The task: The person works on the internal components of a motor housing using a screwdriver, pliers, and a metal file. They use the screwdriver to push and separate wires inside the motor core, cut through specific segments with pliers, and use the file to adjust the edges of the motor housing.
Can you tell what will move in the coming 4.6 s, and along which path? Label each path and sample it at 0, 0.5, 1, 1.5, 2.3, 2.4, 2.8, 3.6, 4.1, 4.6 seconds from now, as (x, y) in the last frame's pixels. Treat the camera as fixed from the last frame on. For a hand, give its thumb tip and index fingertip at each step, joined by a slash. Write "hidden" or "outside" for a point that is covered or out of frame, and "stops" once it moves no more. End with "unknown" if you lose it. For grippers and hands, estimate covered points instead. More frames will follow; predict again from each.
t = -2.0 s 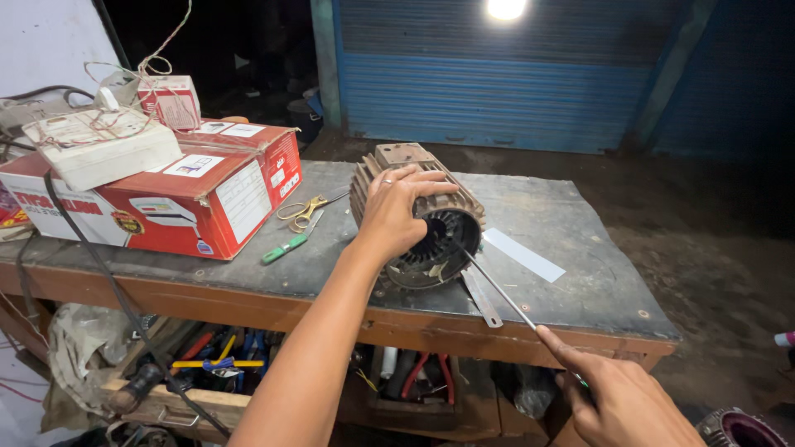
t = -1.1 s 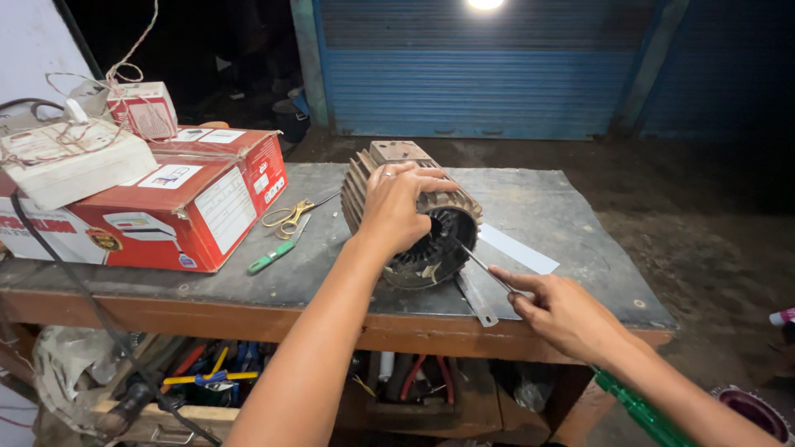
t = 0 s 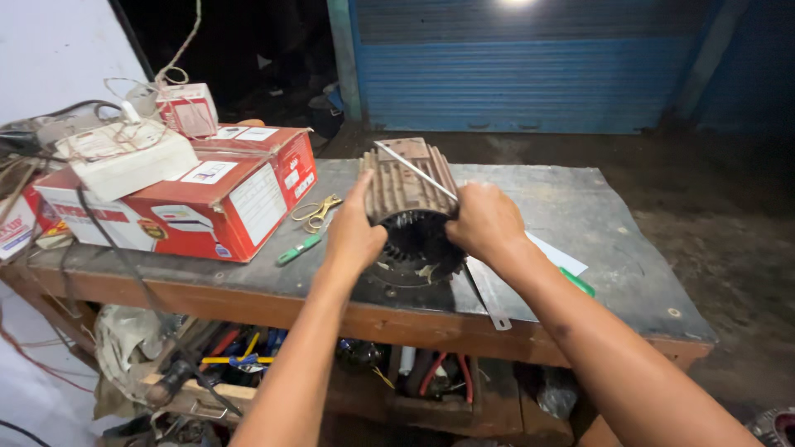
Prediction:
finned metal motor housing: (414, 211) (395, 221) (396, 216) (437, 204) (434, 215) (432, 213) (430, 211) (436, 216) stops
long green-handled screwdriver: (484, 220) (471, 205) (458, 209) (517, 325) (590, 349) (558, 362) (539, 362) (532, 378) (492, 359) (486, 365)
left hand: (373, 225)/(369, 164) (398, 250)/(368, 190) (386, 225)/(412, 175) (491, 223)/(498, 202) (451, 221)/(480, 186) (452, 218)/(477, 182) (459, 214)/(474, 183) (469, 225)/(480, 183) stops
right hand: (459, 222)/(466, 216) (459, 220)/(449, 210) (449, 228)/(464, 229) (477, 267)/(480, 266) (571, 316)/(554, 297) (549, 346)/(531, 324) (487, 301)/(474, 268) (472, 299)/(461, 275) (467, 296)/(456, 270) (460, 303)/(456, 265)

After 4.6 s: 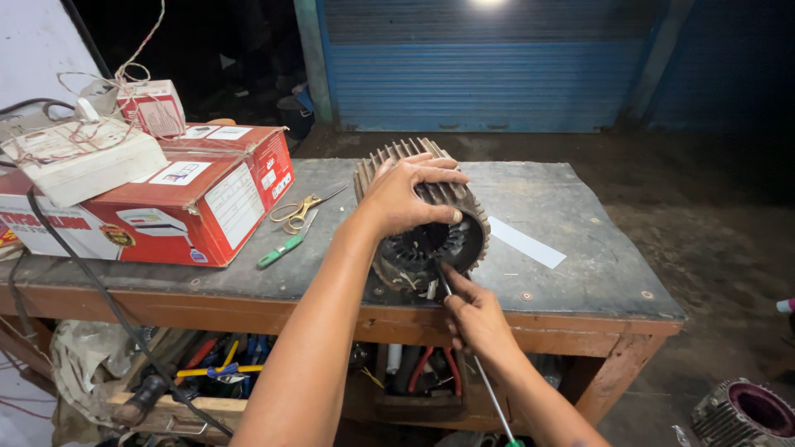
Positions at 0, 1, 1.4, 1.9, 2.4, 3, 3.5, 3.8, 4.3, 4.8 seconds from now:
long green-handled screwdriver: (478, 363) (467, 375) (467, 375) (462, 379) (479, 361) (468, 362) (498, 362) (508, 362) stops
left hand: (456, 223)/(467, 180) (455, 222)/(464, 180) (456, 223)/(464, 180) (436, 217)/(463, 181) stops
right hand: (450, 301)/(443, 263) (442, 299)/(438, 263) (441, 299)/(437, 262) (438, 297)/(438, 261) (440, 273)/(437, 277) (431, 278)/(443, 267) (456, 297)/(446, 273) (462, 296)/(449, 267) (458, 289)/(439, 268) (458, 285)/(440, 263)

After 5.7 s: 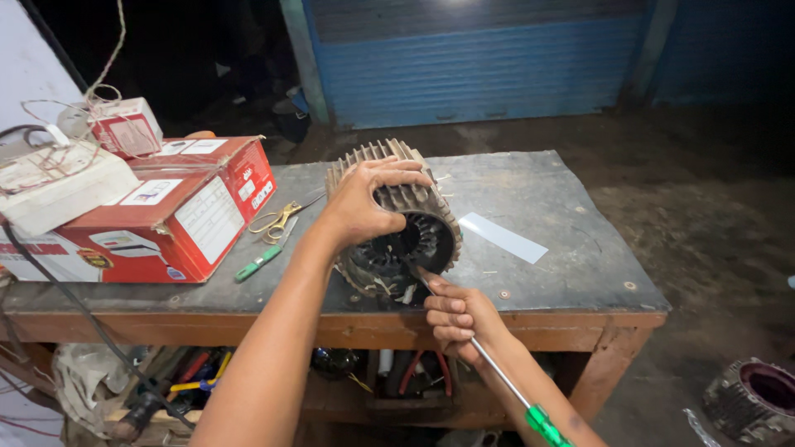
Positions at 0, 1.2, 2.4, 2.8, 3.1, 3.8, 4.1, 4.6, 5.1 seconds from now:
long green-handled screwdriver: (489, 360) (520, 364) (498, 375) (492, 371) (498, 368) (502, 361) (502, 362) (500, 351) (472, 371)
left hand: (398, 222)/(428, 184) (399, 219)/(426, 179) (382, 214)/(379, 196) (407, 275)/(402, 274) (421, 271)/(427, 264) (419, 269)/(422, 262) (419, 270)/(422, 263) (415, 264)/(424, 262) (411, 264)/(426, 259)
right hand: (433, 285)/(435, 274) (429, 292)/(433, 287) (533, 430)/(507, 377) (530, 412)/(499, 367) (532, 414)/(502, 365) (544, 401)/(506, 362) (544, 400)/(505, 359) (524, 387)/(498, 344) (483, 397)/(464, 343)

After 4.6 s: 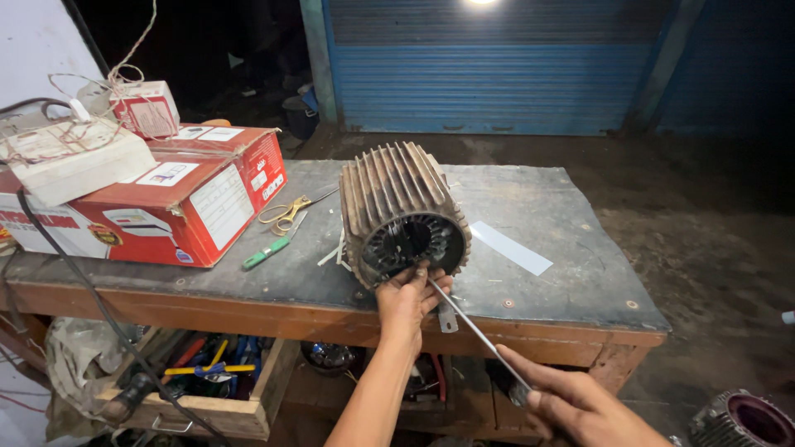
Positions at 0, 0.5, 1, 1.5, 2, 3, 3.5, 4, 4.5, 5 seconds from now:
long green-handled screwdriver: (501, 359) (471, 376) (450, 363) (449, 365) (430, 321) (420, 306) (461, 386) (470, 386) (466, 382) (451, 369)
right hand: (522, 395)/(498, 352) (481, 402)/(465, 349) (464, 406)/(458, 352) (459, 381)/(446, 344) (432, 344)/(423, 310) (424, 344)/(434, 297) (477, 429)/(447, 371) (489, 420)/(462, 363) (483, 424)/(460, 363) (466, 402)/(446, 350)

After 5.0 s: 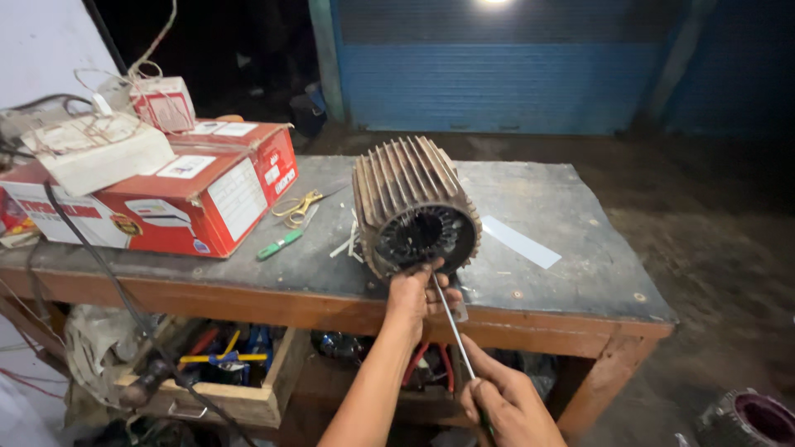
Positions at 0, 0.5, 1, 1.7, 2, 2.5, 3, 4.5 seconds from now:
long green-handled screwdriver: (463, 355) (441, 303) (439, 317) (467, 347) (471, 350) (468, 342) (446, 308) (476, 348)
right hand: (478, 386)/(458, 337) (453, 332)/(451, 314) (438, 297)/(423, 293) (482, 398)/(472, 340) (491, 405)/(477, 339) (491, 401)/(475, 335) (456, 349)/(452, 320) (489, 376)/(463, 331)

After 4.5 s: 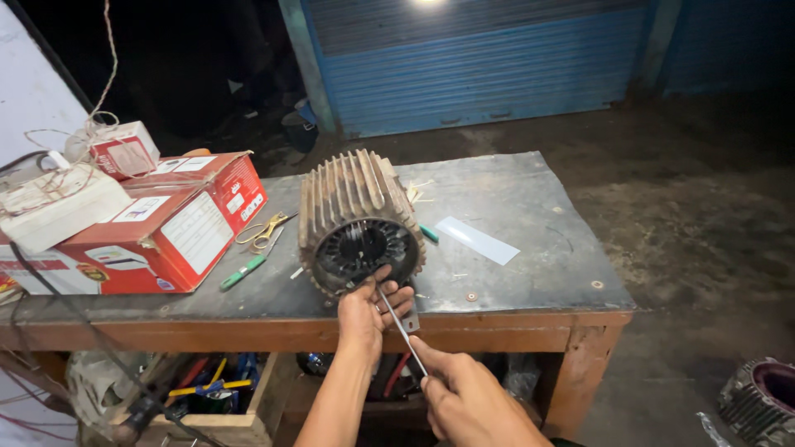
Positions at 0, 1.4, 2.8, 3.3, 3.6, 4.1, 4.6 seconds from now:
long green-handled screwdriver: (415, 355) (368, 326) (381, 329) (373, 356) (380, 337) (387, 351) (423, 369)
right hand: (425, 382)/(404, 338) (367, 367)/(365, 307) (372, 297)/(366, 315) (378, 351)/(360, 364) (381, 325)/(364, 334) (382, 318)/(381, 328) (428, 395)/(416, 345)

